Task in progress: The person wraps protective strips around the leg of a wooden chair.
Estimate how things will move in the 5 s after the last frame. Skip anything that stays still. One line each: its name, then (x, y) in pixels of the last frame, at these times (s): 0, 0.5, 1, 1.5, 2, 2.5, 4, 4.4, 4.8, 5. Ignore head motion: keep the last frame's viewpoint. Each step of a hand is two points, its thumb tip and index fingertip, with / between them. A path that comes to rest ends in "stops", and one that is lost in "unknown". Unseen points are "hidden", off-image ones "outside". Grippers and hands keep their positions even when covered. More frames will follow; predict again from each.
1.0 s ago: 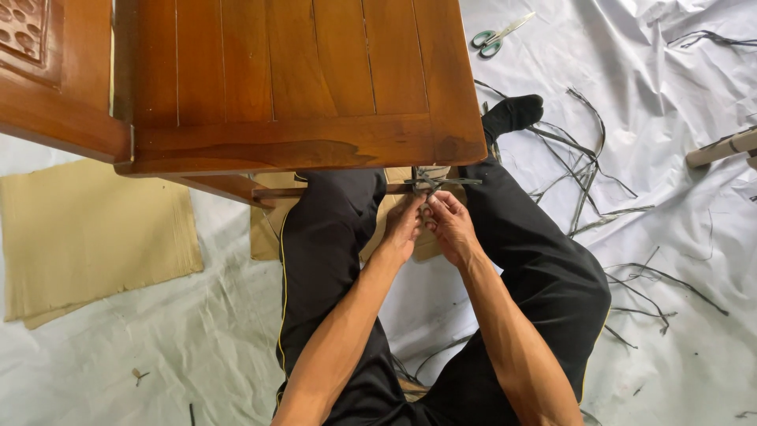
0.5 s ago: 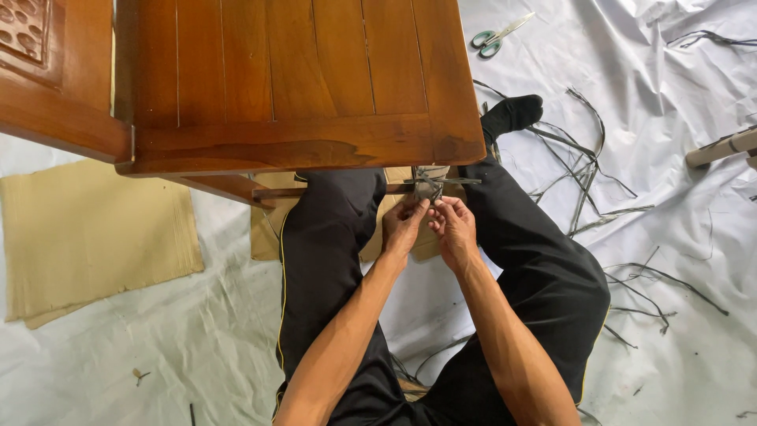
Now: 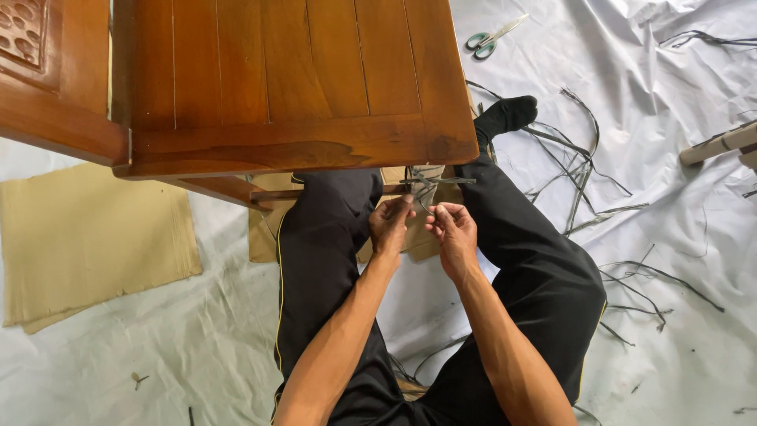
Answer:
dark gray plastic tie string: (422, 200) (422, 203) (421, 196) (424, 194) (416, 185) (424, 184) (420, 183) stops
left hand: (408, 198)/(408, 205) (416, 204)/(415, 208) (408, 195)/(408, 198) (400, 182)/(398, 184) (396, 185)/(396, 188) (400, 174)/(399, 179) (405, 185)/(403, 185) stops
right hand: (441, 207)/(440, 205) (421, 213)/(419, 213) (436, 206)/(434, 212) (453, 200)/(448, 210) (426, 190)/(427, 190) (435, 187)/(433, 195) (442, 190)/(449, 183) (413, 190)/(426, 188) (422, 187)/(420, 188) (422, 185)/(419, 190)

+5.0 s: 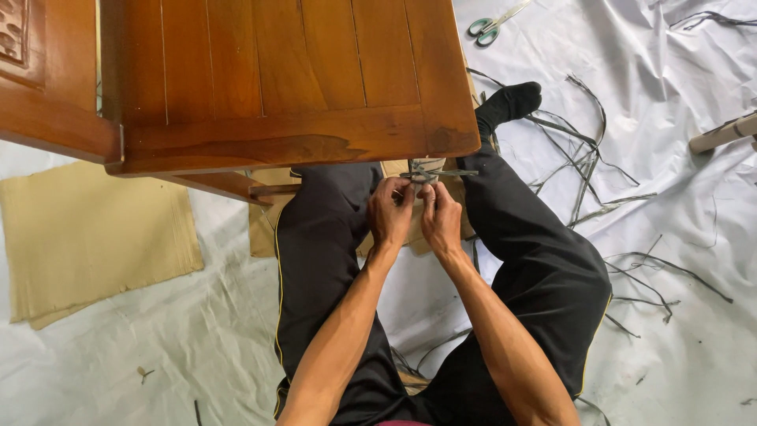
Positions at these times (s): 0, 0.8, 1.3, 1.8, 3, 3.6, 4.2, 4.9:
right hand: (427, 184)/(424, 188) (432, 190)/(419, 207) (423, 195)/(416, 208) (423, 191)/(426, 194) (427, 182)/(422, 189) (421, 182)/(422, 190) (422, 185)/(421, 193) (434, 185)/(427, 197)

